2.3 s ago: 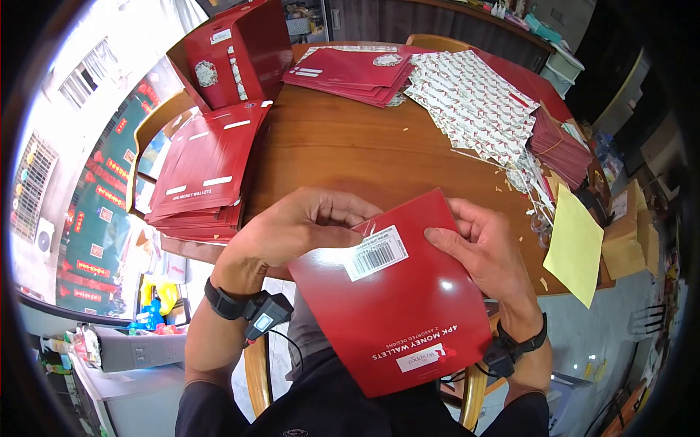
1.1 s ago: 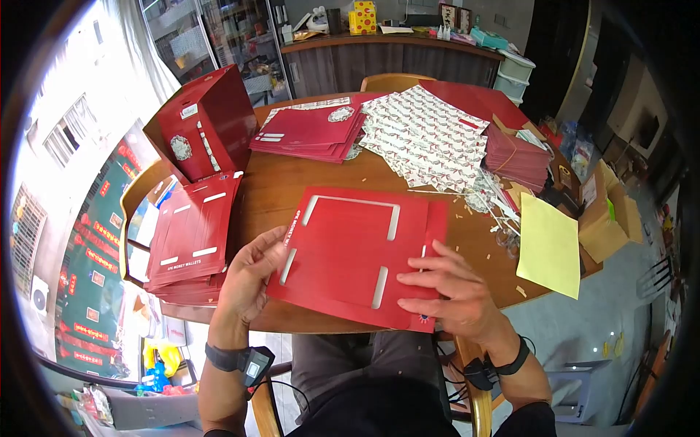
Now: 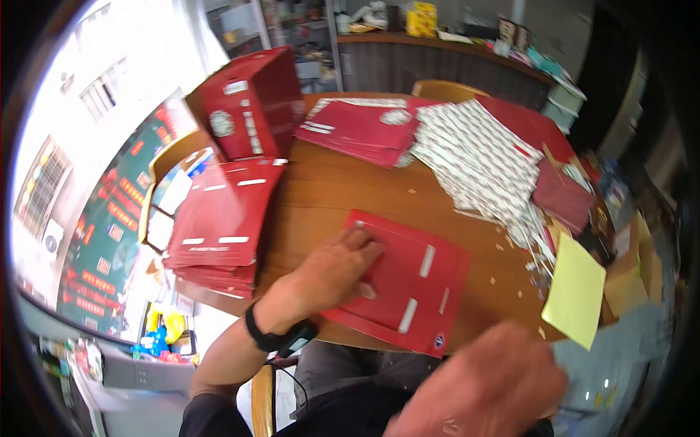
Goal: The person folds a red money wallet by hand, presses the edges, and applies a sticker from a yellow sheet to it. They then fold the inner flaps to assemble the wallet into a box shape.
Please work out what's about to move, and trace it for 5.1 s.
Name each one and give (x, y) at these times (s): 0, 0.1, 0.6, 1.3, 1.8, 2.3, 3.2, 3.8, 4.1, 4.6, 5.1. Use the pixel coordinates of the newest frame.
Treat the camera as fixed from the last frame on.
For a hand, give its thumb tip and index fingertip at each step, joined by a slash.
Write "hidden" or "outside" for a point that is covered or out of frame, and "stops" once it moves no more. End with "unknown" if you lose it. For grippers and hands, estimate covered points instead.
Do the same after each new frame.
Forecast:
red cardboard money wallet: (394, 283) (391, 280) (397, 279) (393, 277) (395, 277) (390, 276) (394, 274) (401, 275) (401, 279) (401, 292) (402, 297)
left hand: (367, 294)/(379, 248) (371, 286)/(380, 242) (386, 254)/(373, 222) (368, 221)/(361, 218) (361, 215)/(356, 225) (359, 213)/(353, 228) (368, 239)/(374, 225) (355, 257)/(373, 244) (355, 270)/(376, 246) (366, 288)/(394, 266) (364, 296)/(389, 274)
right hand: outside/(388, 427) (451, 271)/(422, 253) (457, 214)/(449, 224) (441, 247)/(438, 262) (449, 249)/(442, 264) (448, 242)/(435, 258) (421, 247)/(420, 235) (419, 264)/(421, 263) (420, 278)/(419, 270) (420, 302)/(419, 286) (419, 309)/(422, 297)

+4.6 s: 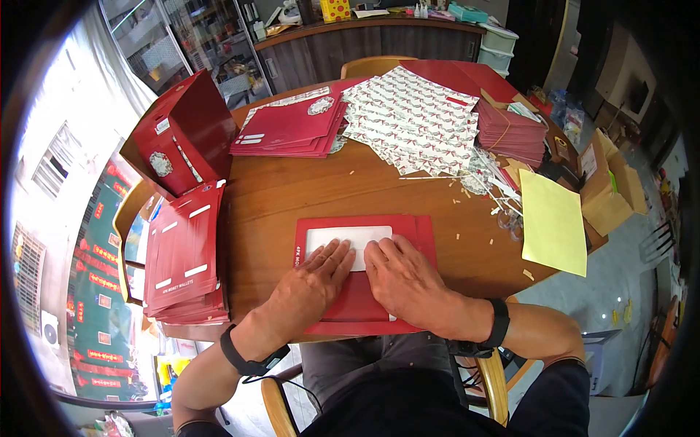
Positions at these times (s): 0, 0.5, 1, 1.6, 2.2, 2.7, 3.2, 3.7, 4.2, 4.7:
red cardboard money wallet: (364, 274) (367, 279) (370, 292) (371, 292) (369, 289) (369, 290) (368, 291) (363, 286) (385, 286) (351, 246)
left hand: (329, 281)/(349, 251) (329, 289)/(347, 260) (321, 263)/(331, 245) (326, 267)/(336, 249) (319, 288)/(337, 261) (326, 296)/(338, 263) (329, 302)/(358, 263) (309, 271)/(309, 261) (370, 290)/(364, 273) (330, 273)/(335, 253)
right hand: (386, 279)/(381, 263) (388, 286)/(387, 273) (373, 249)/(377, 248) (371, 252)/(369, 242) (379, 259)/(380, 257) (390, 281)/(391, 272) (402, 274)/(388, 257) (413, 284)/(409, 290) (404, 278)/(397, 272) (420, 277)/(410, 275)

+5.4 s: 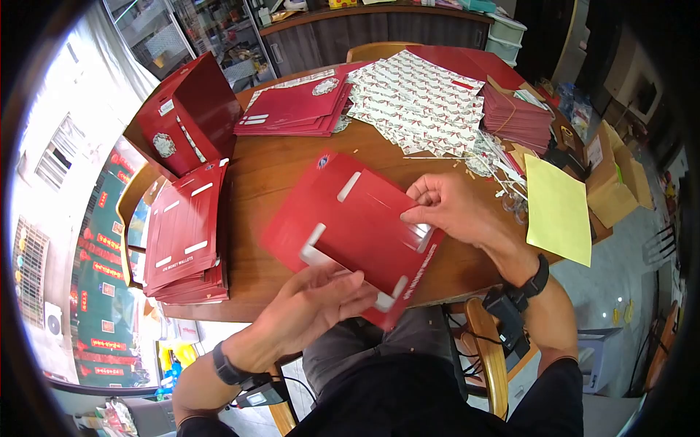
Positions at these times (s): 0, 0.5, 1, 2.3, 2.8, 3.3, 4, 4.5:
red cardboard money wallet: (359, 235) (351, 281) (351, 283) (352, 290) (352, 295) (352, 290) (353, 294) (352, 297)
left hand: (355, 273)/(367, 263) (342, 248)/(345, 216) (333, 270)/(340, 248) (342, 309)/(357, 275) (337, 275)/(351, 253) (335, 280)/(349, 256) (331, 309)/(344, 275) (340, 316)/(360, 281)
right hand: (402, 216)/(405, 205) (381, 240)/(380, 228) (391, 250)/(387, 243) (403, 290)/(394, 269) (388, 258)/(394, 255) (393, 262)/(395, 257) (404, 288)/(400, 271) (410, 294)/(405, 273)

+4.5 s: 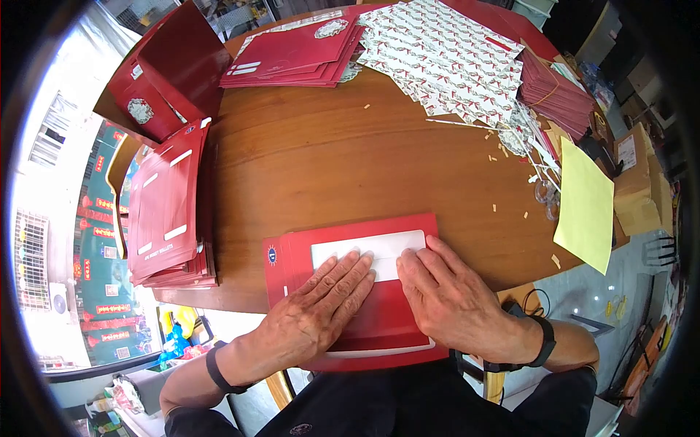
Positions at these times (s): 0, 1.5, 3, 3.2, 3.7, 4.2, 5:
red cardboard money wallet: (358, 294) (321, 234) (362, 271) (360, 322) (353, 269) (356, 230) (366, 235)
left hand: (343, 314)/(368, 275) (326, 265)/(330, 233) (362, 267)/(364, 238) (380, 307)/(375, 254) (324, 220)/(294, 183) (318, 230)/(312, 210) (351, 225)/(338, 222)
right hand: (424, 293)/(420, 268) (397, 243)/(398, 218) (411, 251)/(409, 210) (387, 276)/(368, 233) (391, 219)/(396, 212) (407, 200)/(410, 197) (405, 206)/(405, 209)

